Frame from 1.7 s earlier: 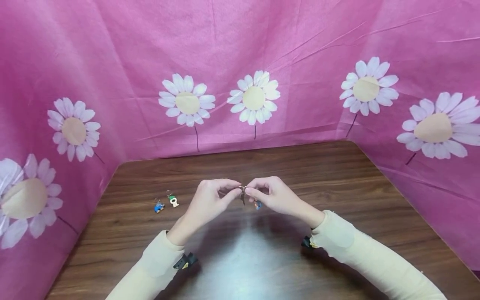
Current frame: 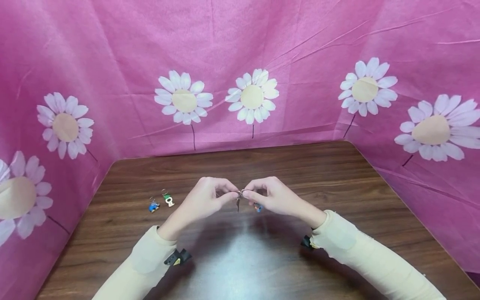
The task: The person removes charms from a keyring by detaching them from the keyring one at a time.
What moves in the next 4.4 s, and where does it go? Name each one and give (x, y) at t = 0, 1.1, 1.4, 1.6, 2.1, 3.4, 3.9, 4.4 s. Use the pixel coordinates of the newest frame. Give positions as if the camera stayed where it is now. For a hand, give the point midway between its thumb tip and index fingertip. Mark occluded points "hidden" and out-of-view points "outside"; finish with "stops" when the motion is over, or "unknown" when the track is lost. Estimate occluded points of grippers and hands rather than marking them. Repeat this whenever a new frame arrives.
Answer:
keyring with silver key: (239, 200) (234, 195) (226, 201) (220, 202) (213, 202) (209, 191) stops
orange, white and blue charm: (258, 208) (257, 202) (264, 196) (269, 194) (278, 192) (275, 188) stops
left hand: (243, 197) (238, 190) (230, 199) (224, 200) (214, 197) (211, 185) stops
right hand: (249, 199) (253, 194) (263, 189) (270, 186) (280, 183) (276, 177) stops

